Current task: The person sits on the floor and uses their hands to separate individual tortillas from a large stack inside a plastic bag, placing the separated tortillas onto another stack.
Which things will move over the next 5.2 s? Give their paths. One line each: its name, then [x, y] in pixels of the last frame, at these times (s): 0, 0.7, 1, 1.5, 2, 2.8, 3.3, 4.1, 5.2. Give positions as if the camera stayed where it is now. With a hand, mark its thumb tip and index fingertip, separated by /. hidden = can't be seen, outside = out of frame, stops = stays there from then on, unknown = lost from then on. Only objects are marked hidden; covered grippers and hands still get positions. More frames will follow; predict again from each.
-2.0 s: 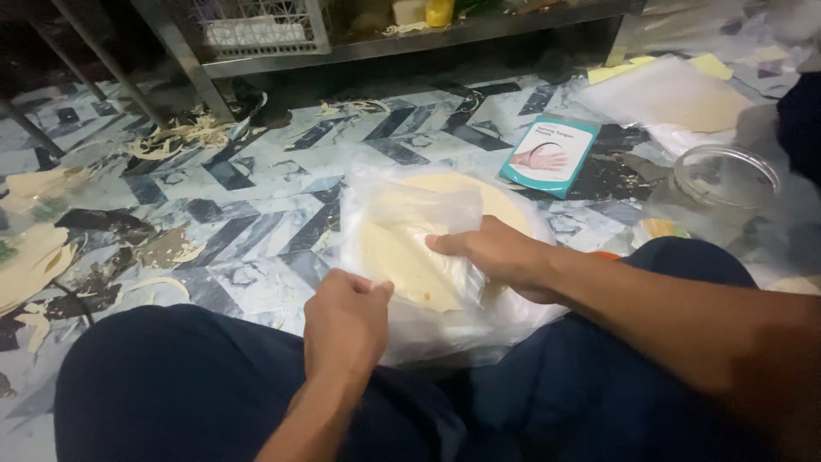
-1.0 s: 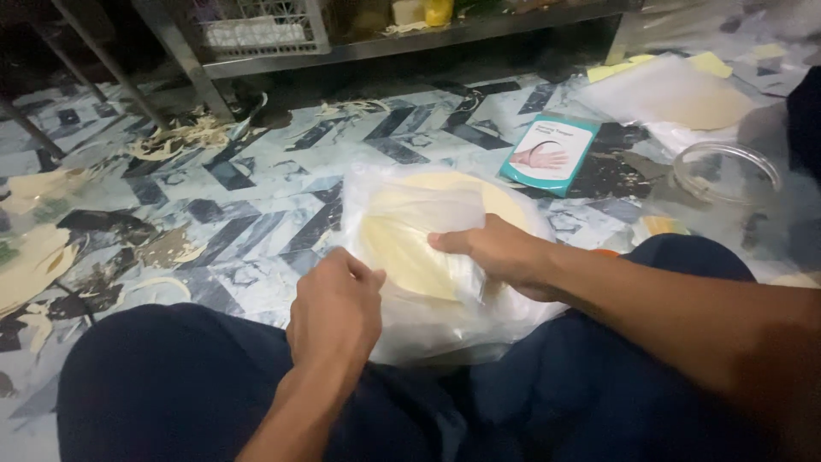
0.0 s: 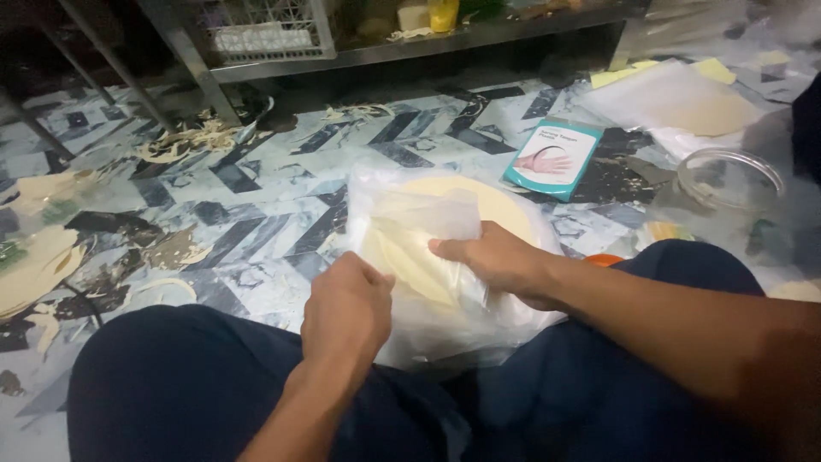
left hand: [388, 283]/[375, 292] [387, 252]/[393, 253] [397, 305]/[359, 303] [395, 278]/[382, 284] [403, 250]/[413, 271] [404, 275]/[398, 280] [388, 303]/[362, 304] [396, 290]/[373, 295] [385, 266]/[377, 264]
right hand: [425, 252]/[447, 250] [419, 275]/[438, 252] [419, 257]/[432, 253] [418, 258]/[433, 250] [408, 285]/[432, 254] [401, 260]/[432, 263] [416, 264]/[426, 256] [418, 271]/[433, 255] [420, 266]/[437, 252]

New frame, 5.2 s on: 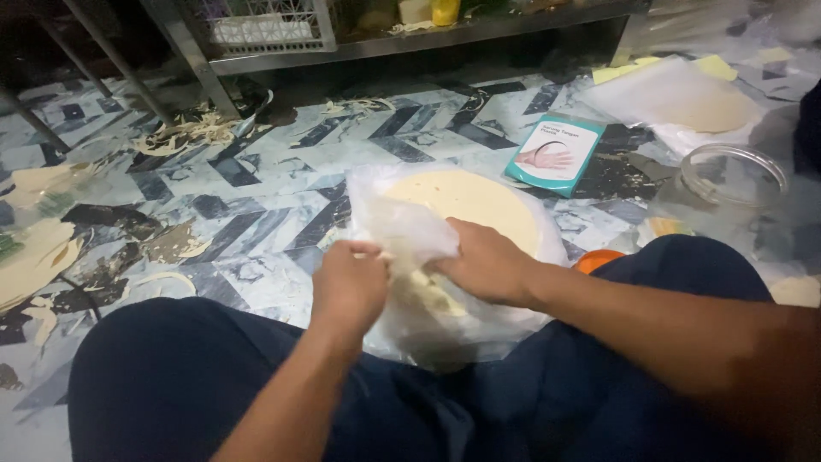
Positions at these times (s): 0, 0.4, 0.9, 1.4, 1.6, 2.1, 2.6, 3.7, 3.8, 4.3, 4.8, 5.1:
left hand: [386, 262]/[378, 259] [387, 281]/[370, 286] [396, 277]/[385, 275] [400, 268]/[400, 277] [390, 255]/[392, 264] [399, 301]/[365, 299] [400, 268]/[392, 273] [405, 309]/[375, 319] [400, 303]/[368, 311] [403, 262]/[403, 281] [400, 314]/[374, 320] [388, 295]/[378, 308]
right hand: [422, 262]/[439, 249] [422, 251]/[434, 254] [424, 255]/[434, 257] [427, 257]/[437, 261] [396, 288]/[437, 259] [428, 262]/[441, 255] [424, 263]/[440, 252] [422, 266]/[437, 257] [419, 266]/[435, 257] [393, 295]/[429, 259] [424, 270]/[434, 261] [424, 270]/[436, 262]

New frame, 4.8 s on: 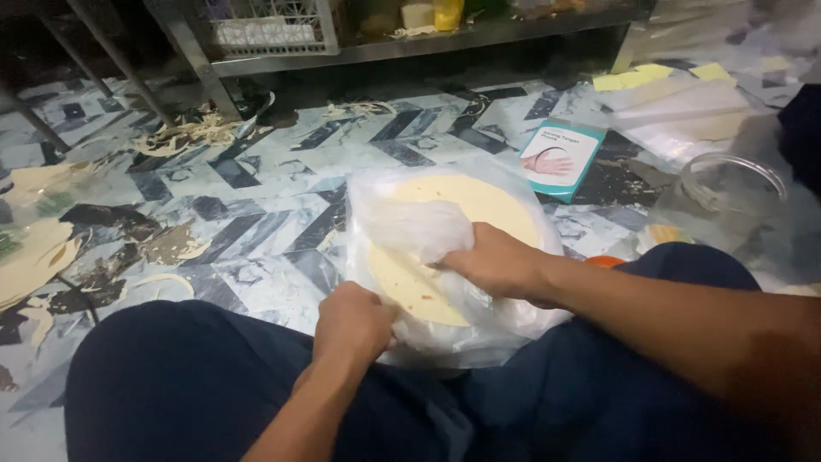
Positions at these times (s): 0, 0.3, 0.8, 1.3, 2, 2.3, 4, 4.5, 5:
batch of tortillas with plastic sheets: [457, 231] [459, 227] [461, 227] [462, 227] [463, 232] [461, 234] outside outside outside
left hand: [406, 313]/[379, 318] [394, 293]/[384, 306] [399, 264]/[394, 275] [399, 298]/[376, 311] [363, 186]/[409, 221] [405, 247]/[396, 269] outside [700, 356]/[688, 351] [390, 283]/[369, 290]
right hand: [432, 268]/[440, 260] [432, 268]/[443, 261] [416, 272]/[446, 249] [430, 262]/[445, 255] [420, 311]/[407, 265] [428, 310]/[433, 267] unknown

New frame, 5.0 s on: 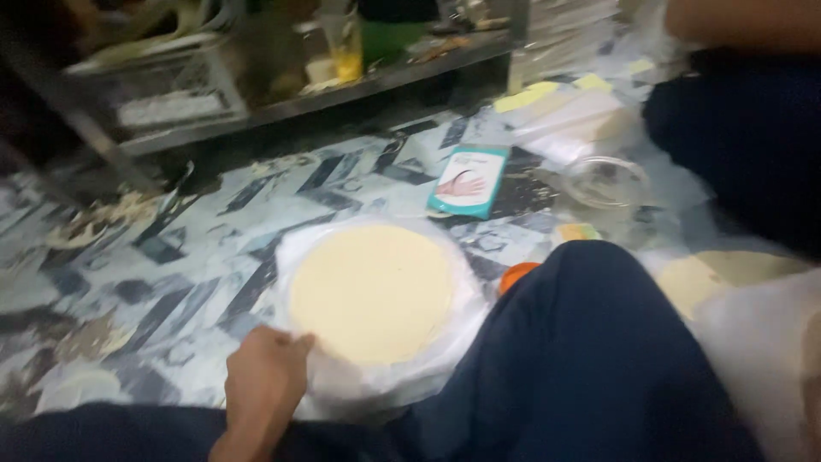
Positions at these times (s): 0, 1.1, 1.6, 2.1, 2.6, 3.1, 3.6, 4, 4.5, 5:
left hand: [306, 341]/[289, 352] [319, 338]/[312, 345] [323, 328]/[314, 321] [346, 316]/[343, 325] [363, 309]/[343, 321] [330, 335]/[309, 337] [319, 333]/[305, 347] [314, 327]/[317, 328] [332, 322]/[318, 332] [327, 354]/[310, 361]
right hand: [731, 267]/[732, 253] [370, 311]/[376, 311] [349, 307]/[368, 322] [361, 303]/[363, 312] [350, 306]/[356, 317] [347, 323]/[365, 314] [360, 300]/[369, 307] [343, 320]/[367, 314] [336, 303]/[362, 314] [337, 313]/[359, 309]

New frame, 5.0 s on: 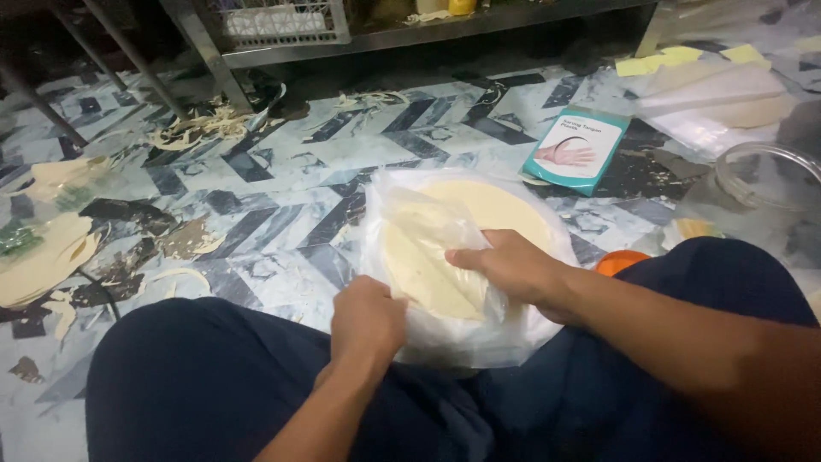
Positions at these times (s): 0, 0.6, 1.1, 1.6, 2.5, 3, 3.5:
left hand: [405, 300]/[385, 303] [406, 267]/[404, 265] [404, 270]/[390, 278] [408, 279]/[387, 278] [404, 260]/[395, 268] [419, 259]/[415, 255] [403, 298]/[378, 301]
right hand: [434, 262]/[448, 263] [424, 270]/[455, 266] [429, 254]/[450, 268] [435, 264]/[457, 257] [437, 257]/[476, 257] [412, 296]/[463, 270] [436, 261]/[471, 250]

